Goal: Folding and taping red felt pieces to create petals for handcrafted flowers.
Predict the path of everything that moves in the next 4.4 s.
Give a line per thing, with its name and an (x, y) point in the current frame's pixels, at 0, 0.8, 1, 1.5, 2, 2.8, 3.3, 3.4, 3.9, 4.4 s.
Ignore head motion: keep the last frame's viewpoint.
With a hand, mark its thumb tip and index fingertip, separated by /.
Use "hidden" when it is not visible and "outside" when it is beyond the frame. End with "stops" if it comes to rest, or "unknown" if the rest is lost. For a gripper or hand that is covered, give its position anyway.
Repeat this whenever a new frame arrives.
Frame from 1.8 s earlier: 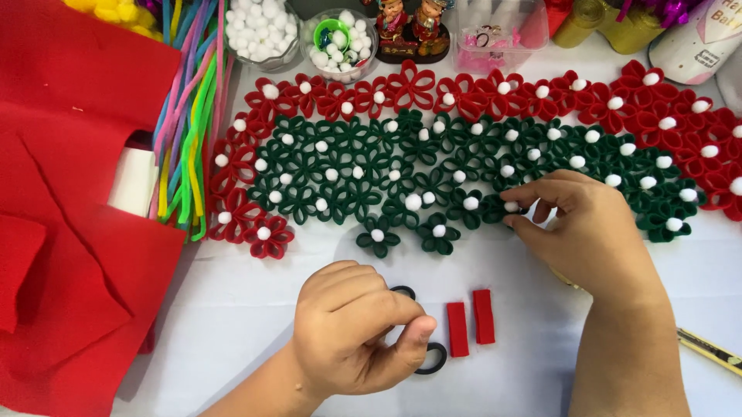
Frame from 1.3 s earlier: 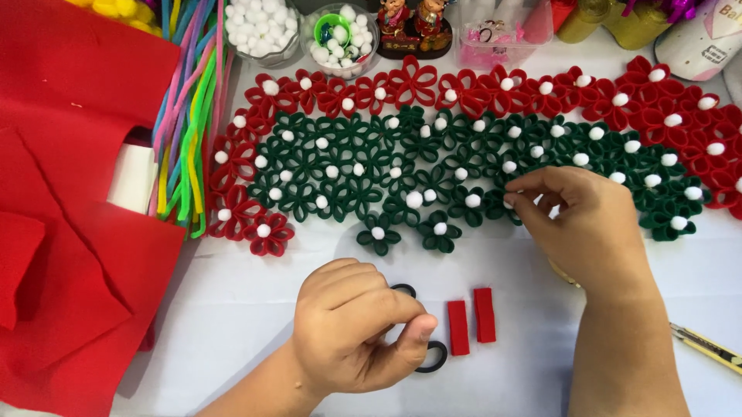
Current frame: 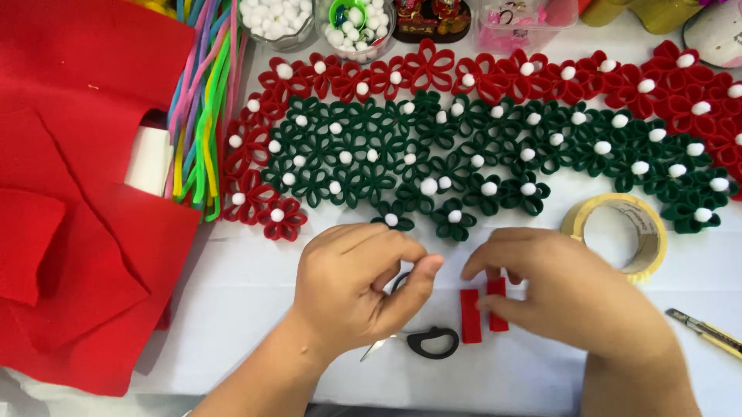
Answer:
red felt strip: (471, 316) (460, 319) (453, 312) (477, 300) (453, 305) (456, 296) (454, 289) (452, 289) (445, 274) (437, 254)
red felt strip: (471, 316) (460, 318) (455, 310) (481, 295) (453, 296) (466, 294) (466, 294) (464, 294) (486, 296) (457, 313)
red felt strip: (471, 316) (460, 318) (455, 310) (481, 295) (453, 296) (466, 294) (466, 294) (464, 294) (486, 296) (457, 313)
left hand: (435, 257)/(417, 271) (427, 244)/(410, 263) (424, 246)/(409, 258) (447, 300)/(454, 265) (446, 283)/(456, 258) (452, 284)/(458, 251) (457, 285)/(468, 262) (451, 282)/(463, 257) (441, 268)/(450, 242) (429, 252)/(417, 218)
right hand: (500, 306)/(472, 283) (483, 313)/(478, 307) (491, 311)/(480, 300) (497, 299)/(495, 279) (484, 295)/(472, 276) (486, 283)/(473, 271) (483, 291)/(480, 279) (484, 294)/(481, 279) (500, 308)/(506, 299) (478, 299)/(474, 282)

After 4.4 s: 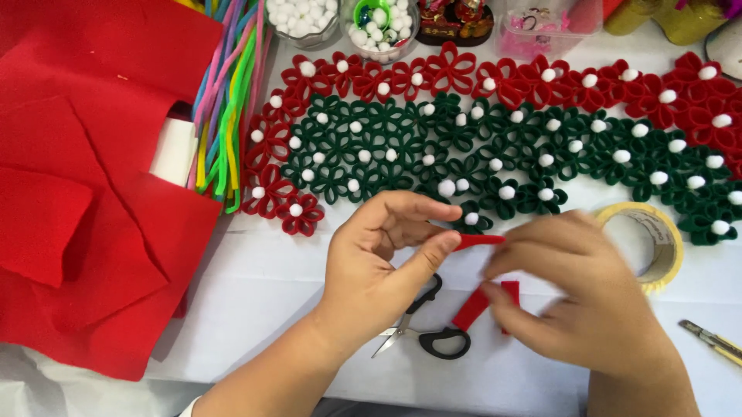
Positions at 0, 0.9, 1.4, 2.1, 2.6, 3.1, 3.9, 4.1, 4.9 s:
red felt strip: (477, 241) (476, 261) (475, 276) (476, 271) (494, 282) (456, 292) (475, 276) (487, 264) (484, 276)
left hand: (450, 247)/(439, 213) (466, 270)/(466, 238) (464, 275)/(451, 249) (462, 274)/(446, 248) (473, 293)/(457, 229) (487, 323)/(459, 191) (446, 265)/(455, 181) (442, 248)/(467, 204) (476, 303)/(464, 284)
right hand: (495, 297)/(492, 280) (497, 291)/(529, 249) (541, 266)/(485, 287) (520, 270)/(485, 287) (528, 283)/(498, 287) (486, 279)/(470, 294) (512, 264)/(497, 278) (535, 250)/(519, 267) (508, 266)/(491, 280)

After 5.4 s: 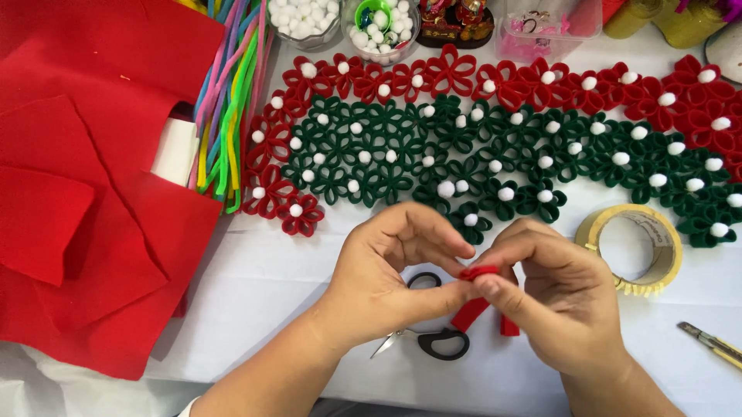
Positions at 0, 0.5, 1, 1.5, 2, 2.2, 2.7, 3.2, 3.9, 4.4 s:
red felt strip: (478, 273) (484, 264) (479, 270) (465, 246) (460, 244) (461, 242) (463, 243) (460, 246) (467, 256) (468, 257)
roll of yellowish tape: (628, 249) (628, 249) (628, 249) (628, 249) (630, 273) (619, 260) stops
left hand: (466, 299)/(453, 244) (462, 286)/(455, 222) (472, 297)/(469, 267) (464, 265)/(455, 245) (462, 263)/(452, 243) (463, 262)/(453, 242) (463, 262)/(455, 241) (457, 262)/(453, 239) (467, 273)/(465, 254) (469, 274)/(467, 255)
right hand: (484, 285)/(481, 275) (490, 276)/(493, 259) (494, 285)/(500, 269) (636, 256)/(595, 212) (643, 250)/(661, 250) (641, 248)/(661, 229) (647, 223)/(645, 227) (646, 213)/(633, 199) (512, 274)/(501, 261) (505, 276)/(497, 261)

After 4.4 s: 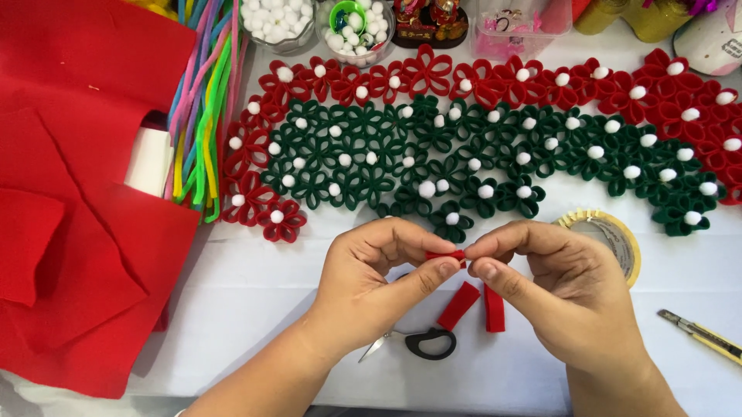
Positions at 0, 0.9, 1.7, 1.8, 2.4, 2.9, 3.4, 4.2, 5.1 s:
red felt strip: (446, 256) (450, 256) (444, 255) (443, 256) (451, 270) (475, 284) (465, 301) (457, 304) (444, 276)
left hand: (447, 273)/(445, 255) (451, 274)/(448, 256) (445, 274)/(449, 253) (446, 275)/(447, 253) (456, 287)/(455, 273) (465, 296)/(464, 289) (457, 303)/(453, 294) (454, 310)/(457, 290) (439, 287)/(448, 267)
right hand: (483, 274)/(475, 259) (478, 273)/(477, 261) (476, 274)/(476, 247) (481, 277)/(476, 251) (481, 288)/(479, 280) (480, 292)/(481, 281) (470, 307)/(492, 287) (475, 305)/(514, 297) (482, 305)/(476, 302)

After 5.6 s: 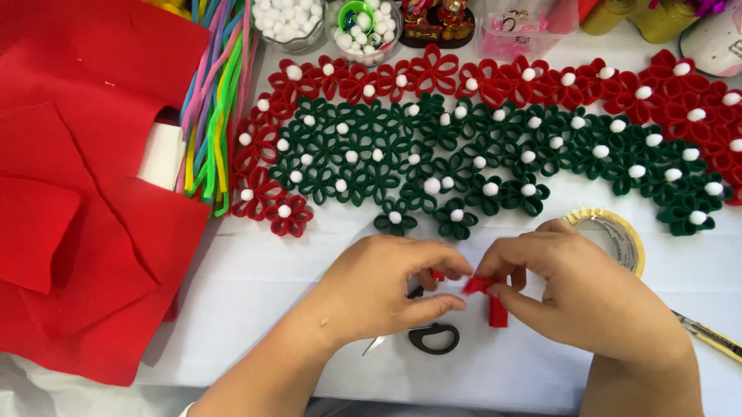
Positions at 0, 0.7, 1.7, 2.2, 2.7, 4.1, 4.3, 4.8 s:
red felt strip: (478, 285) (485, 296) (476, 264) (461, 257) (463, 254) (458, 259) (458, 260) (459, 251)
left hand: (455, 309)/(462, 274) (462, 302)/(466, 289) (465, 299)/(473, 241) (462, 281)/(456, 226) (465, 285)/(460, 220) (458, 273)/(456, 257) (458, 273)/(459, 257) (458, 267)/(461, 251)
right hand: (509, 295)/(492, 292) (515, 309)/(500, 309) (486, 267)/(503, 249) (481, 292)/(481, 249) (486, 268)/(486, 259) (623, 220)/(615, 215) (628, 218)/(618, 218) (511, 272)/(507, 262)

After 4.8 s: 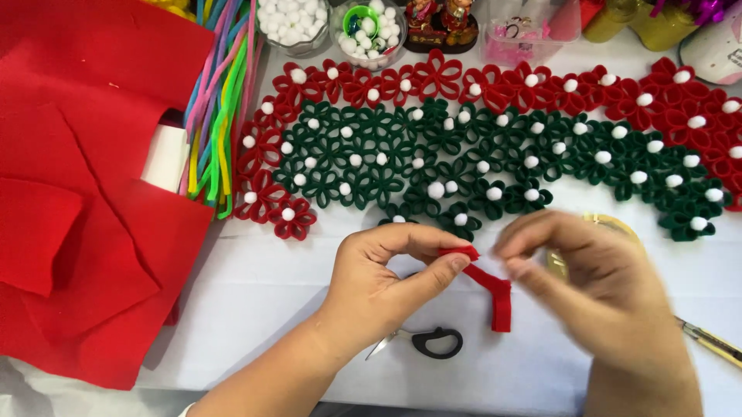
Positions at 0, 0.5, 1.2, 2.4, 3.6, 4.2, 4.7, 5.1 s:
red felt strip: (459, 253) (460, 253) (466, 260) (468, 272) (455, 252) (453, 249) (456, 256) (445, 250)
left hand: (457, 269)/(460, 253) (456, 268)/(460, 252) (458, 272)/(465, 258) (464, 285)/(470, 269) (454, 266)/(458, 250) (455, 267)/(455, 252) (460, 275)/(460, 256) (454, 269)/(452, 251)
right hand: (509, 274)/(506, 264) (507, 274)/(549, 230) (488, 268)/(539, 253) (494, 266)/(550, 221) (492, 270)/(484, 261) (484, 266)/(482, 257) (479, 266)/(481, 254) (488, 274)/(486, 250)

